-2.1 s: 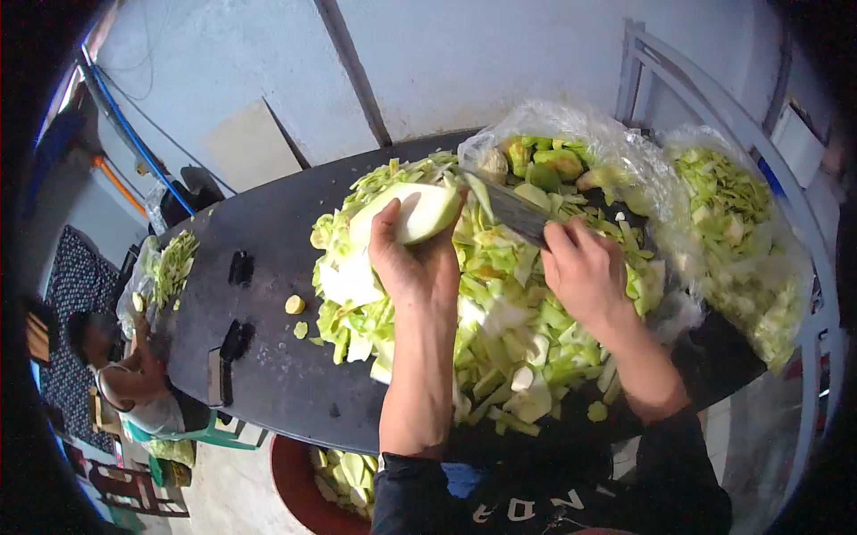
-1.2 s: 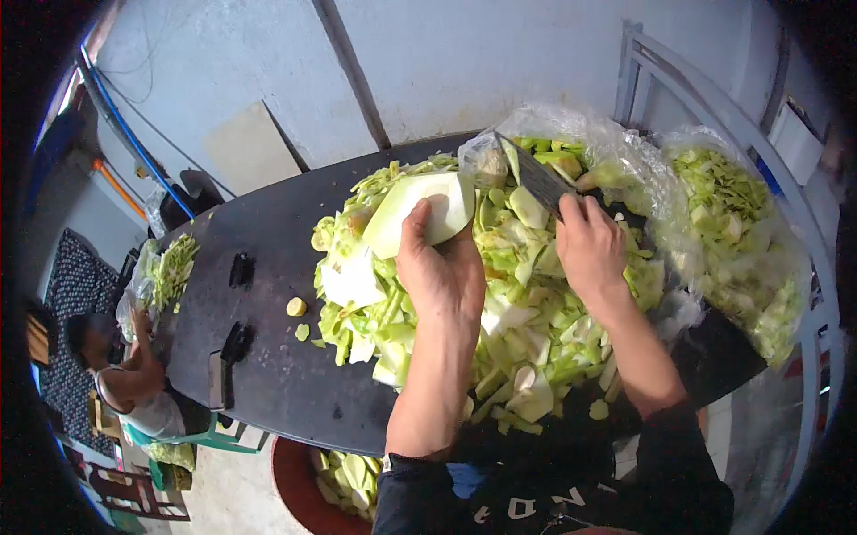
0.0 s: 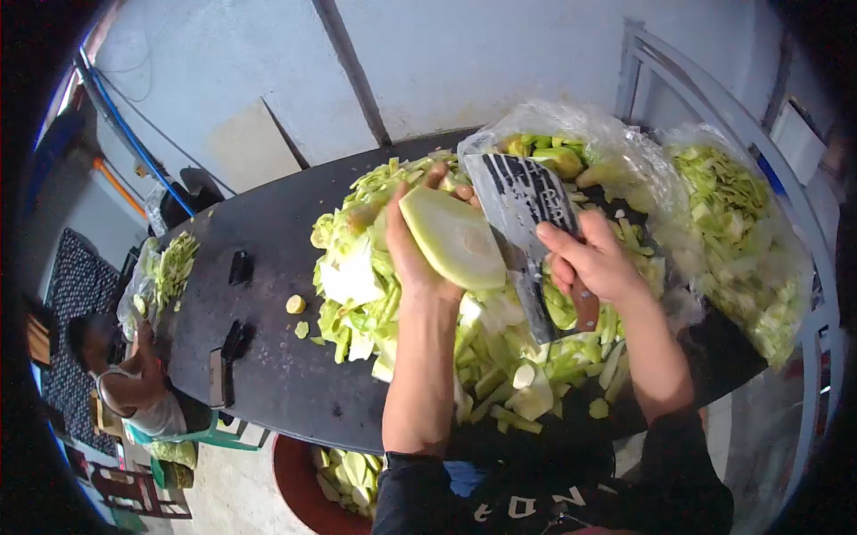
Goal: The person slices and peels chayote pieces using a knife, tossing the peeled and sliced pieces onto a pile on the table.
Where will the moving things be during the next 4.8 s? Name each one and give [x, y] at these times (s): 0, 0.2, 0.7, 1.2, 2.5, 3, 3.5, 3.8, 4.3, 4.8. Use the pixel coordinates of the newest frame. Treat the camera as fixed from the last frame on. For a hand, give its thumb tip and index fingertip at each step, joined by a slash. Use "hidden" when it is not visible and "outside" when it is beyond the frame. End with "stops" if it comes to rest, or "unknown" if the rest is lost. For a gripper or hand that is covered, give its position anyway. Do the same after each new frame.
black patterned cleaver with wooden handle: [525, 214] [533, 205] [533, 219] [534, 211] [561, 190] [469, 286] [471, 286] [477, 272] [468, 255] [471, 257]
peeled chayote half: [453, 238] [468, 238] [451, 208] [474, 215] [434, 205] [404, 220] [400, 223] [430, 216] [443, 218] [449, 210]
left hand: [403, 185]/[450, 162] [413, 210]/[452, 196] [411, 182]/[451, 165] [434, 179]/[473, 170] [378, 197]/[415, 165] [346, 232]/[364, 185] [340, 241]/[363, 190] [376, 234]/[401, 184] [376, 235]/[412, 187] [381, 210]/[440, 179]
right hand: [541, 228]/[556, 258] [539, 216]/[550, 237] [546, 225]/[567, 253] [544, 227]/[566, 253] [560, 232]/[579, 254] [514, 309]/[518, 302] [513, 312]/[518, 301] [517, 295]/[520, 283] [512, 296]/[516, 285] [521, 288]/[521, 275]

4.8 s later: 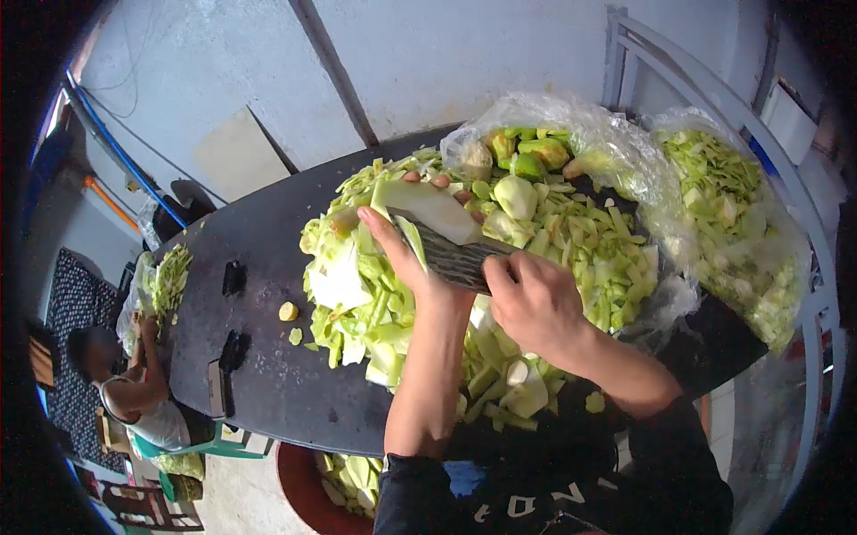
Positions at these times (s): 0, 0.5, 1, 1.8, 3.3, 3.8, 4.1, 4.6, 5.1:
black patterned cleaver with wooden handle: [453, 257] [463, 224] [537, 170] [730, 133] [724, 127] [616, 150] [524, 206] [514, 216] [513, 207]
peeled chayote half: [426, 211] [427, 213] [407, 220] hidden hidden hidden hidden hidden hidden
peeled chayote half: [516, 197] [516, 197] [516, 197] [516, 197] hidden [467, 199] [460, 222] [406, 197] [413, 198]
left hand: [357, 215]/[416, 180] [366, 200]/[424, 173] [362, 211]/[398, 185] [372, 492]/[376, 479] [520, 190]/[516, 160] [453, 178]/[462, 175] [426, 213]/[437, 202] [361, 204]/[398, 180] [365, 198]/[396, 171]
right hand: [506, 286]/[504, 273] [498, 259]/[510, 259] [548, 194]/[566, 214] [721, 152]/[722, 187] [717, 163]/[714, 183] [626, 198]/[633, 204] [550, 236]/[567, 247] [530, 241]/[551, 256] [526, 232]/[546, 245]

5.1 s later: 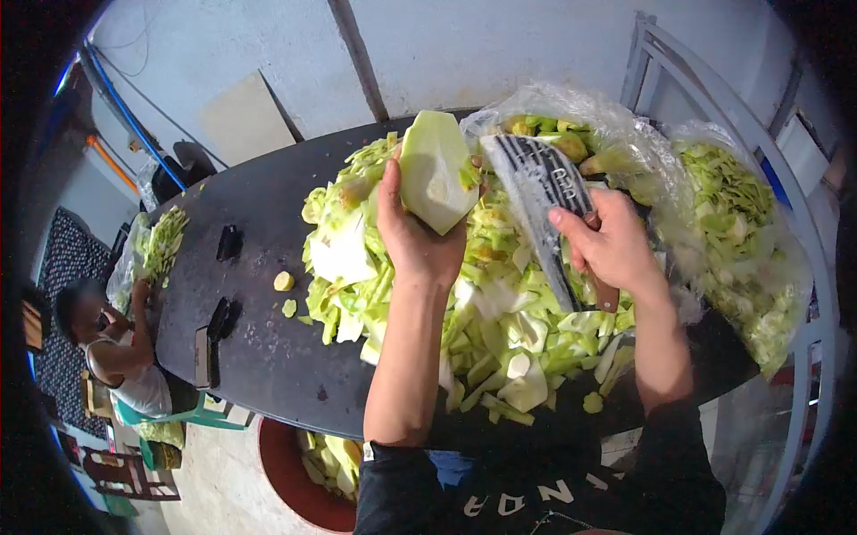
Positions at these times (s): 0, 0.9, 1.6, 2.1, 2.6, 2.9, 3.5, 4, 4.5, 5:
black patterned cleaver with wooden handle: [540, 194] [539, 205] [536, 206] [531, 212] [533, 215] [534, 210] [551, 182] [553, 182] [565, 166] [460, 267]
peeled chayote half: [438, 171] [445, 169] [437, 173] [428, 183] [422, 182] [439, 185] [505, 206] [507, 210] [482, 208] [387, 203]
left hand: [386, 165]/[422, 142] [388, 163]/[417, 127] [386, 161]/[418, 103] [386, 181]/[422, 108] [346, 163]/[408, 108] [375, 162]/[430, 109] [445, 173]/[495, 145] [452, 167]/[514, 152] [429, 160]/[490, 144] [336, 209]/[355, 154]
right hand: [552, 221]/[569, 237] [556, 227]/[577, 250] [557, 228]/[578, 255] [555, 239]/[570, 260] [558, 240]/[577, 267] [551, 236]/[571, 263] [559, 217]/[579, 250] [568, 217]/[589, 244] [571, 210]/[585, 233] [508, 300]/[508, 284]

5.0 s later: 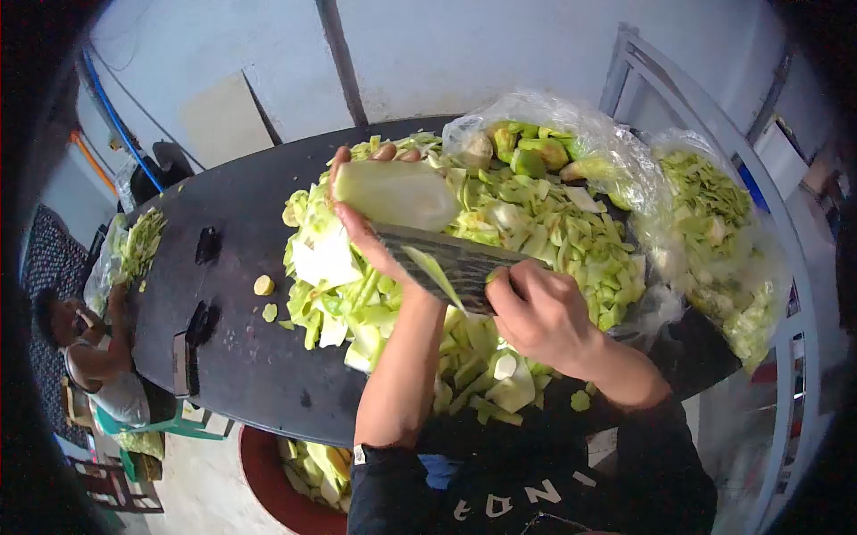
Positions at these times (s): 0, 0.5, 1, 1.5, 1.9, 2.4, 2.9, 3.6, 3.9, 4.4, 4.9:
black patterned cleaver with wooden handle: [453, 266] [467, 246] [465, 232] [464, 219] [580, 156] [750, 156] [776, 178] [788, 182] [789, 187] [754, 162] [505, 293]
peeled chayote half: [395, 195] [424, 191] [463, 195] [468, 191] [452, 191] [243, 429] hidden hidden hidden hidden hidden
whole green chayote: [528, 162] [528, 162] [528, 162] [528, 162] [528, 162] [528, 162] [528, 162] [528, 162] [541, 159] [575, 154] [502, 224]
left hand: [330, 205]/[350, 151] [361, 201]/[397, 149] [397, 200]/[439, 154] [406, 182]/[452, 148] [394, 168]/[451, 146] [222, 449]/[218, 406] [243, 465]/[251, 452] [548, 170]/[552, 134] [541, 176]/[529, 157] [580, 180]/[574, 135] [522, 249]/[495, 196]
right hand: [501, 298]/[501, 282] [502, 281]/[503, 265] [508, 282]/[510, 260] [506, 272]/[508, 250] [586, 194]/[594, 198] [742, 172]/[738, 193] [769, 191]/[763, 211] [777, 193]/[774, 213] [783, 199]/[780, 218] [740, 193]/[743, 203] [553, 318]/[549, 316]

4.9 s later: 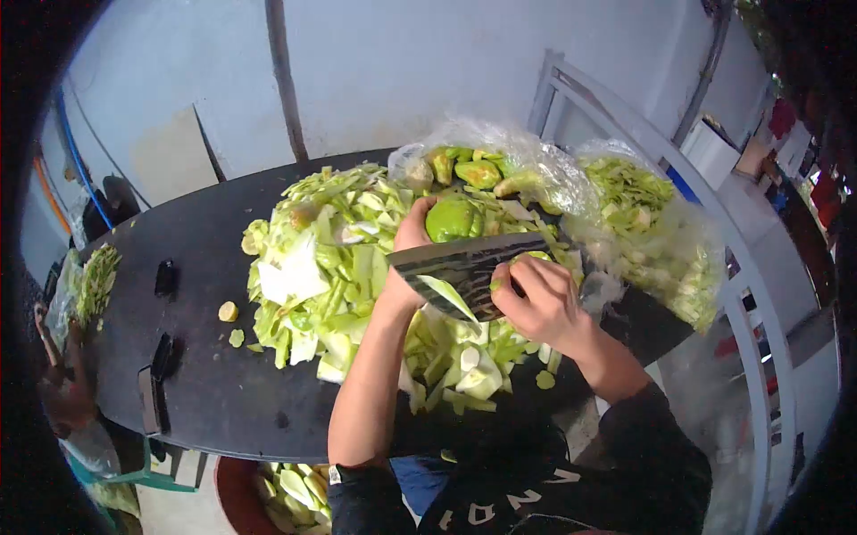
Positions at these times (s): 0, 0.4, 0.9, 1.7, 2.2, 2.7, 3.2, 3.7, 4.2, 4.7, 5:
black patterned cleaver with wooden handle: [465, 273] [436, 261] [476, 190] [455, 231] [476, 192] [474, 201] [477, 210] [485, 184] [488, 194] [460, 233] [462, 232]
whole green chayote: [454, 222] [430, 204] [426, 208] [413, 196] [421, 201] [406, 181] [426, 193] [430, 183] [445, 185] stops
left hand: [473, 241]/[445, 203] [449, 225]/[418, 187] [452, 237]/[429, 199] [421, 215]/[406, 188] [435, 223]/[426, 186] [411, 189]/[391, 166] [454, 206]/[407, 177] [447, 202]/[409, 170] [465, 210]/[426, 167] [399, 192]/[451, 195] [410, 199]/[453, 197]
right hand: [507, 288]/[504, 284] [483, 276]/[479, 268] [507, 221]/[504, 211] [501, 252]/[502, 242] [500, 221]/[502, 211] [497, 230]/[507, 226] [502, 255]/[513, 239] [503, 213]/[507, 213] [506, 222]/[513, 214] [502, 247]/[503, 243] [501, 245]/[502, 240]

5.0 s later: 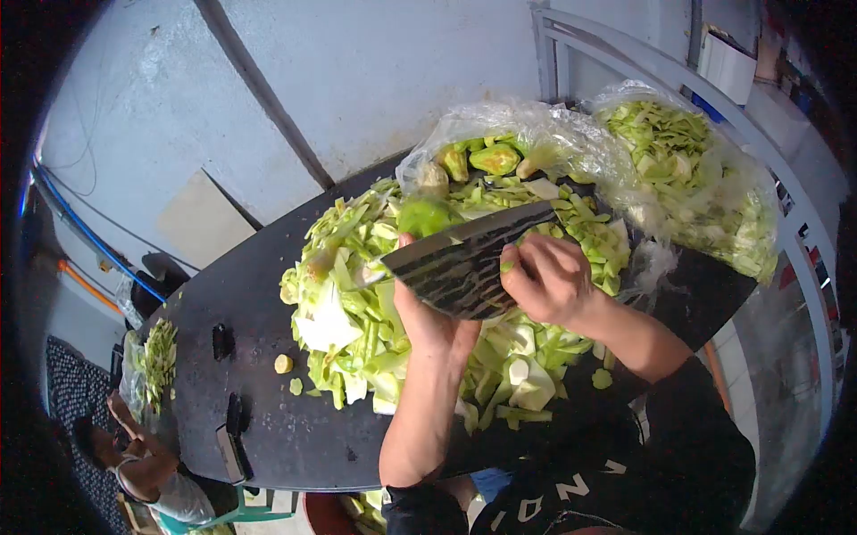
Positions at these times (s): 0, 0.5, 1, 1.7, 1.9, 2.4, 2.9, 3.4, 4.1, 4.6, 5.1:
black patterned cleaver with wooden handle: [465, 263] [476, 236] [479, 270] [476, 229] [468, 266] [478, 212] [468, 258] [468, 257] [471, 231] [457, 281] [464, 268]
whole green chayote: [427, 221] [431, 251] [431, 246] [428, 260] [428, 238] [425, 253] [413, 233] [417, 253] [411, 270] [393, 259] [395, 263]
left hand: [394, 249]/[443, 229] [394, 248]/[423, 218] [407, 272]/[424, 226] [381, 274]/[431, 221] [382, 257]/[423, 223] [389, 260]/[429, 214] [379, 251]/[420, 222] [380, 263]/[405, 218] [350, 280]/[402, 215] [346, 266]/[394, 229] [349, 267]/[386, 225]
right hand: [514, 266]/[512, 262] [529, 253]/[527, 243] [531, 276]/[530, 267] [522, 254]/[520, 240] [516, 269]/[516, 264] [521, 234]/[521, 227] [515, 271]/[513, 262] [515, 274]/[515, 258] [509, 260]/[516, 243] [507, 290]/[504, 279] [509, 279]/[508, 274]

